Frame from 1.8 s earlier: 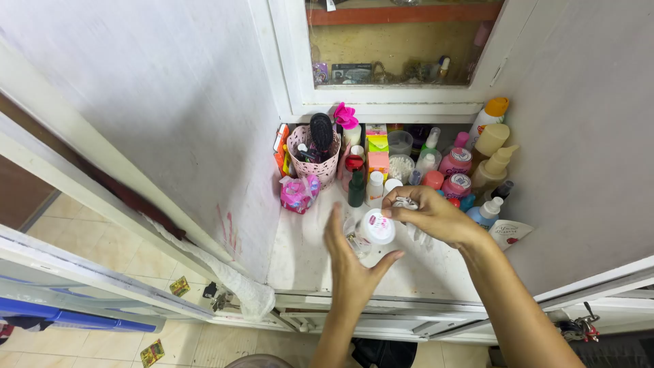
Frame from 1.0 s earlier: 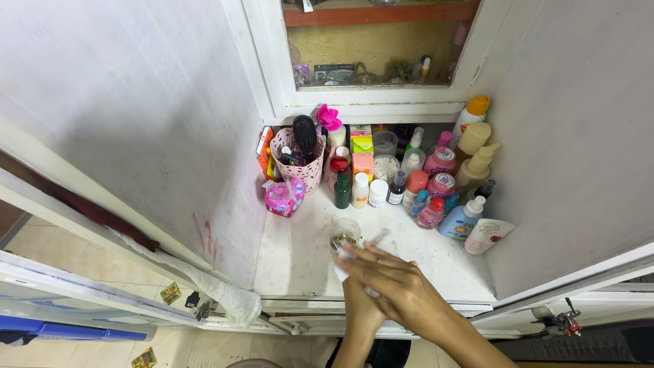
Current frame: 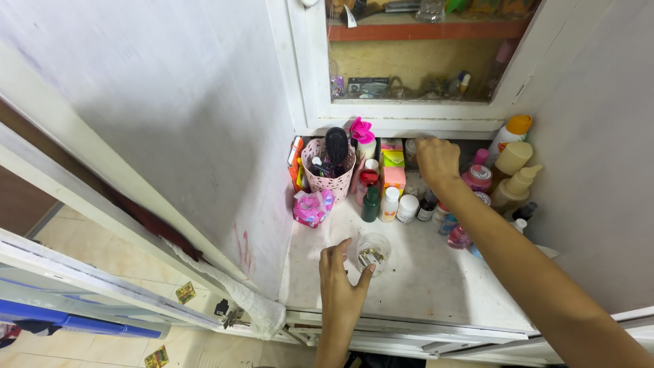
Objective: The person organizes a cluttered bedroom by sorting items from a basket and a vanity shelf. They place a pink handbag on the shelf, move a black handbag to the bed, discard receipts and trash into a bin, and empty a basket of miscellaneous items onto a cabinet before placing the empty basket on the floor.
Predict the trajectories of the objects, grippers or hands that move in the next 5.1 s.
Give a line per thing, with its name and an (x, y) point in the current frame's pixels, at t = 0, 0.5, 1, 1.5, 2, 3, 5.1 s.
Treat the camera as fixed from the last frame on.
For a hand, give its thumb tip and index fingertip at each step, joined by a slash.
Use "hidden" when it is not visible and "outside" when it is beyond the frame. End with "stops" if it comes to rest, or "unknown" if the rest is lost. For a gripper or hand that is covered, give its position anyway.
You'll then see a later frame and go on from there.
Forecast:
white cleaning wipe: (444, 194) (447, 221) (449, 247) (448, 297) (413, 264) (305, 345) hidden
small clear plastic cup: (371, 252) (365, 247) (354, 226) (347, 210) (352, 216) (352, 216) hidden
left hand: (374, 267)/(349, 239) (382, 264)/(352, 232) (373, 240)/(339, 216) (357, 228)/(335, 217) (353, 262)/(340, 250) outside/(283, 357) outside
right hand: (417, 156)/(421, 149) (421, 159)/(430, 144) (436, 223)/(437, 223) (430, 275)/(431, 267) (388, 294)/(422, 253) (324, 354)/(310, 342) (247, 364)/(257, 341)

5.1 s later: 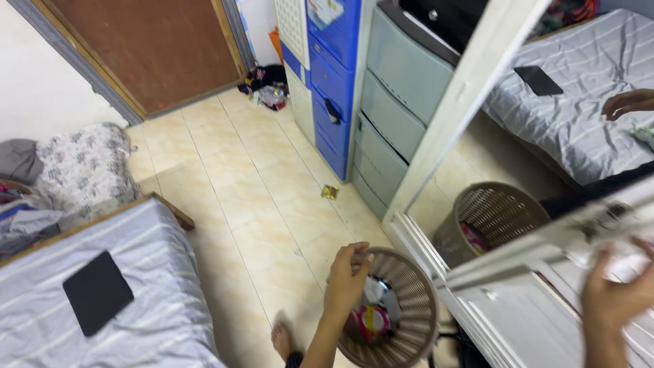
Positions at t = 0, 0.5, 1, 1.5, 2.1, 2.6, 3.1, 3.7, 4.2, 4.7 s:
pink leather handbag: hidden outside outside outside (417, 8) (463, 6) (445, 23) (458, 141) outside outside
left hand: (373, 255)/(369, 243) (302, 106)/(305, 97) outside outside outside outside (396, 16)/(421, 28) (407, 108)/(437, 130) (389, 287)/(420, 319) outside
right hand: (573, 240)/(589, 235) (308, 111)/(309, 93) outside outside (471, 13)/(493, 22) (497, 37)/(513, 48) outside/(438, 24) (464, 124)/(401, 131) outside outside

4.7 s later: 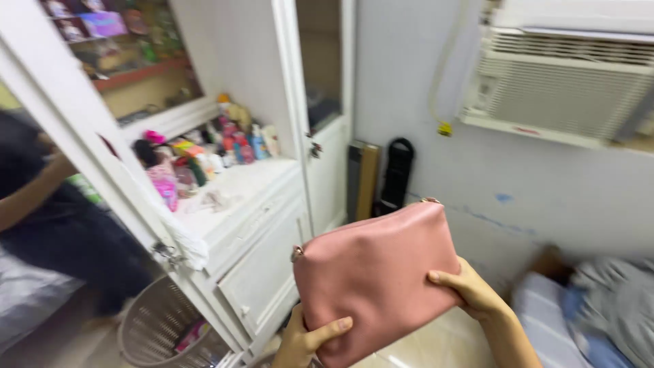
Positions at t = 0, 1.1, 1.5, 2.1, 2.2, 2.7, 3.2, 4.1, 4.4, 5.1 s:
white cleaning wipe: (215, 200) (215, 200) (215, 200) (215, 200) (215, 200) (189, 201) (204, 200) (221, 170) (221, 170) hidden
bright pink plastic packet: (165, 187) (154, 166) (163, 143) (214, 151) (214, 151) (207, 155) (183, 171) (187, 184) (187, 184) hidden
pink leather handbag: (376, 278) (196, 244) (160, 237) (138, 228) (139, 227) (148, 227) stops
left hand: (342, 320)/(340, 292) (190, 266)/(183, 276) (171, 251)/(164, 258) (152, 242)/(143, 246) (149, 241)/(140, 247) (205, 204)/(183, 205) (201, 210)/(192, 208) (230, 189)/(212, 188) (219, 242)/(203, 249) outside
right hand: (426, 274)/(415, 254) (159, 203)/(138, 190) (176, 171)/(167, 162) (230, 166)/(223, 159) (227, 167)/(221, 159) (212, 168)/(203, 166) (187, 176)/(176, 174) (207, 159)/(188, 147) (209, 173)/(197, 165) (163, 295)/(144, 228)

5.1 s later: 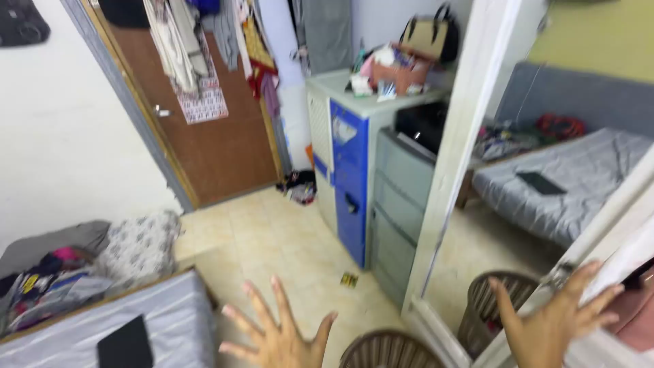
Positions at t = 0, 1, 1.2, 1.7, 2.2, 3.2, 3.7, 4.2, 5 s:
paper receipts: (361, 85) (361, 85) (361, 85) (361, 85) (352, 89) (358, 87) (345, 95) (340, 79) (340, 79)
small black handbag: hidden (368, 53) (368, 53) (368, 53) (368, 53) (368, 53) (368, 53) (380, 66) outside
left hand: (337, 309)/(274, 275) (281, 156)/(255, 131) (297, 122)/(278, 103) (333, 80)/(329, 71) (356, 77)/(357, 78) (362, 75)/(368, 79) (351, 92)/(354, 84) (347, 75)/(347, 70) (349, 47)/(347, 36)
right hand: (488, 287)/(587, 265) (340, 143)/(370, 119) (337, 112)/(360, 89) (360, 95)/(369, 84) (357, 93)/(367, 79) (370, 87)/(366, 79) (373, 62)/(375, 58) (388, 70)/(389, 61) outside

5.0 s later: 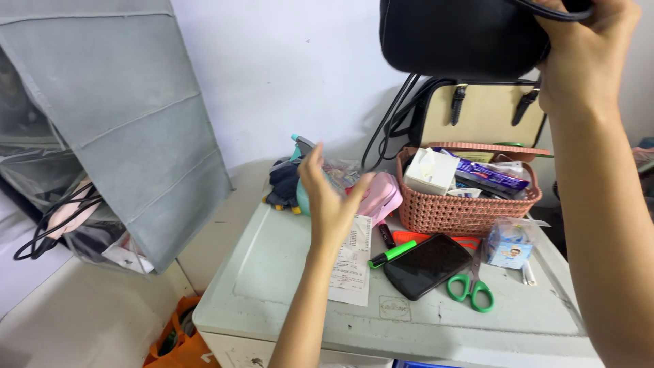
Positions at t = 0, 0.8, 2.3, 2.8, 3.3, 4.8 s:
clear food container with fork: (644, 214) (644, 214) hidden hidden hidden (622, 237)
left hand: (372, 177)/(322, 144) outside unknown

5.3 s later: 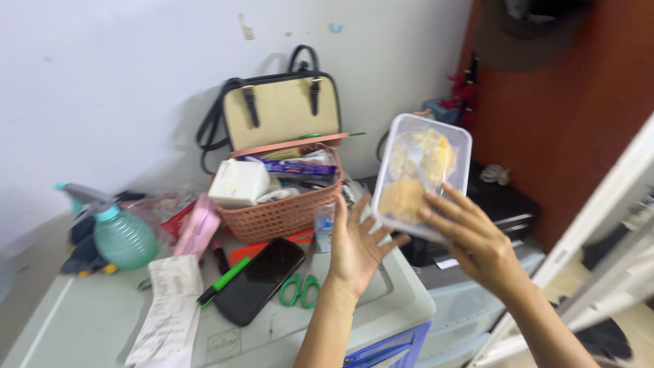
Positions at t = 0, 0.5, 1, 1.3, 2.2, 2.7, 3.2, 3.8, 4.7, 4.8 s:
clear food container with fork: (422, 177) (592, 300) hidden hidden hidden hidden hidden hidden hidden hidden
left hand: (342, 202)/(373, 194) (505, 270)/(605, 299) outside unknown
right hand: (441, 235)/(425, 213) outside unknown

